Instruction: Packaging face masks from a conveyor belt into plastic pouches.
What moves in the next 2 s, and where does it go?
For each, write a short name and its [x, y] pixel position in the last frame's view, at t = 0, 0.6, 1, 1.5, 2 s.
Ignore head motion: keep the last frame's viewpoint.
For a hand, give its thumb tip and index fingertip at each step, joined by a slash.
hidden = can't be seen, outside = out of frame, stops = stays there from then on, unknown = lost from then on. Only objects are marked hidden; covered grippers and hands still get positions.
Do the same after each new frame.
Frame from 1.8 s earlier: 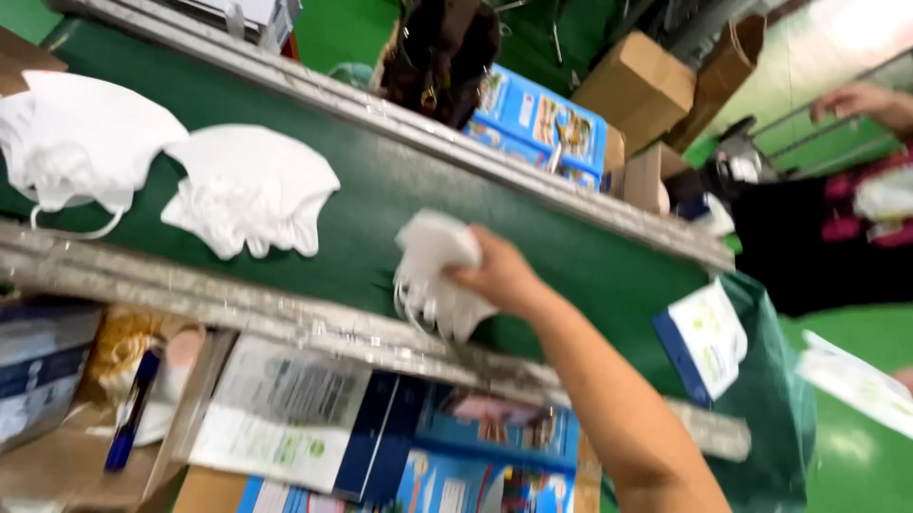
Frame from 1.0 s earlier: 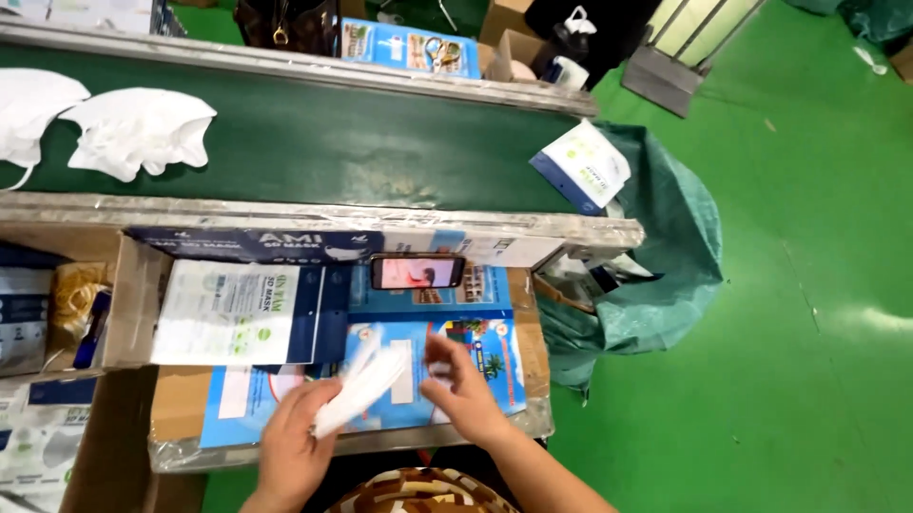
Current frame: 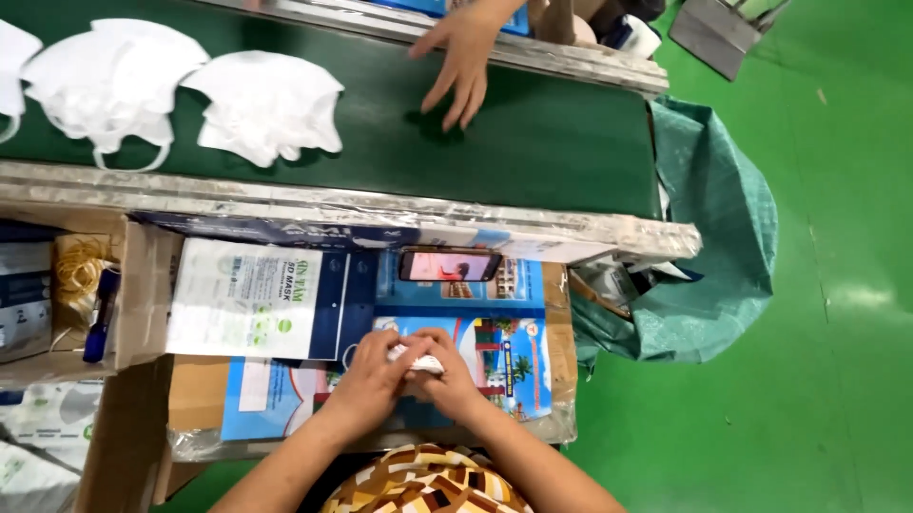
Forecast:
stack of white face masks: [415, 356] [462, 331] [431, 353] [417, 332] hidden
white and navy mask pouch: [260, 301] [260, 301] [272, 295] [348, 324] [386, 389]
left hand: [405, 384]/[425, 343] [331, 300]/[328, 281] [333, 286]/[324, 283] [397, 355]/[389, 349] [407, 358]/[404, 353]
right hand: [407, 380]/[405, 344] [466, 340]/[464, 321] [451, 376]/[439, 351] [409, 350]/[408, 335] [415, 404]/[406, 389]

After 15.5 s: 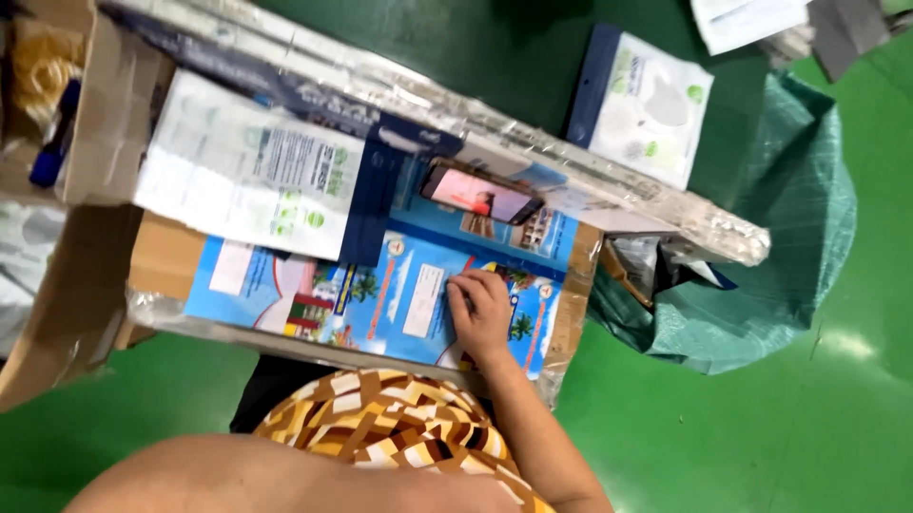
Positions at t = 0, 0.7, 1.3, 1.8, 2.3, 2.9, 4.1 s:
stack of white face masks: hidden outside outside [403, 205] [406, 262] [410, 274] [406, 250]
left hand: [465, 506]/[490, 449] [360, 222]/[354, 171] outside [362, 182]/[378, 150] [370, 283]/[413, 222] [375, 260]/[413, 227] [360, 264]/[395, 203]
right hand: [451, 286]/[455, 280] [446, 270]/[450, 264] [445, 252]/[449, 247] [469, 258]/[487, 186] [405, 289]/[451, 227] [409, 287]/[437, 231] [408, 281]/[445, 229]

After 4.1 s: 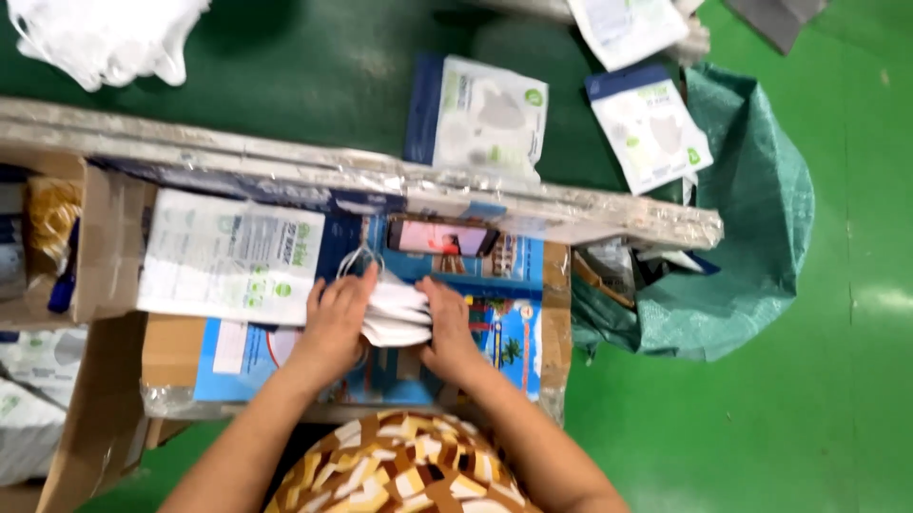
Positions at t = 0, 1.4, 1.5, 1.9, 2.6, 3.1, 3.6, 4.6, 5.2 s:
stack of white face masks: [395, 312] [412, 317] [397, 348] [425, 298] [412, 317] hidden hidden hidden hidden
white and navy mask pouch: [245, 259] [242, 258] [268, 262] [337, 286] [354, 320] [352, 355] [382, 366] hidden hidden
stack of white face masks: hidden hidden hidden hidden hidden hidden hidden outside [250, 87]
left hand: [360, 336]/[376, 274] [324, 263]/[311, 266] [324, 276]/[313, 279] [372, 321]/[362, 314] [387, 333]/[374, 316] [385, 320]/[382, 315] [386, 344]/[386, 329] [208, 44]/outside [215, 93]/[222, 63]
right hand: [407, 341]/[426, 284] [434, 336]/[419, 310] [421, 352]/[405, 328] [407, 311]/[415, 293] [401, 346]/[397, 329] [396, 366]/[387, 350] [402, 339]/[402, 331] [439, 314]/[444, 291] [427, 289]/[436, 259]

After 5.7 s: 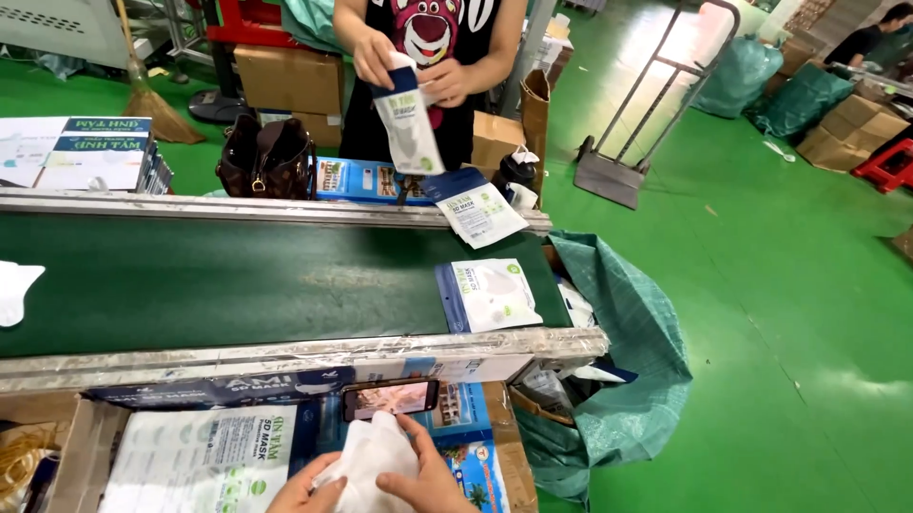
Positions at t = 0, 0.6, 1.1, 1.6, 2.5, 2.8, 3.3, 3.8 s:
stack of white face masks: [374, 463] [381, 483] [385, 478] [383, 503] [377, 494] [376, 488] [381, 472] [388, 489]
left hand: [343, 480]/[351, 459] [368, 485]/[363, 435] [361, 500]/[371, 440] outside/[369, 481] [357, 506]/[367, 472] [357, 484]/[361, 452] [360, 511]/[366, 452] [338, 494]/[343, 448]
right hand: [381, 477]/[396, 420] [383, 496]/[410, 428] [384, 502]/[396, 440] [436, 469]/[429, 437] [395, 503]/[384, 476] [378, 501]/[376, 466] [380, 497]/[377, 457] [393, 497]/[379, 476]

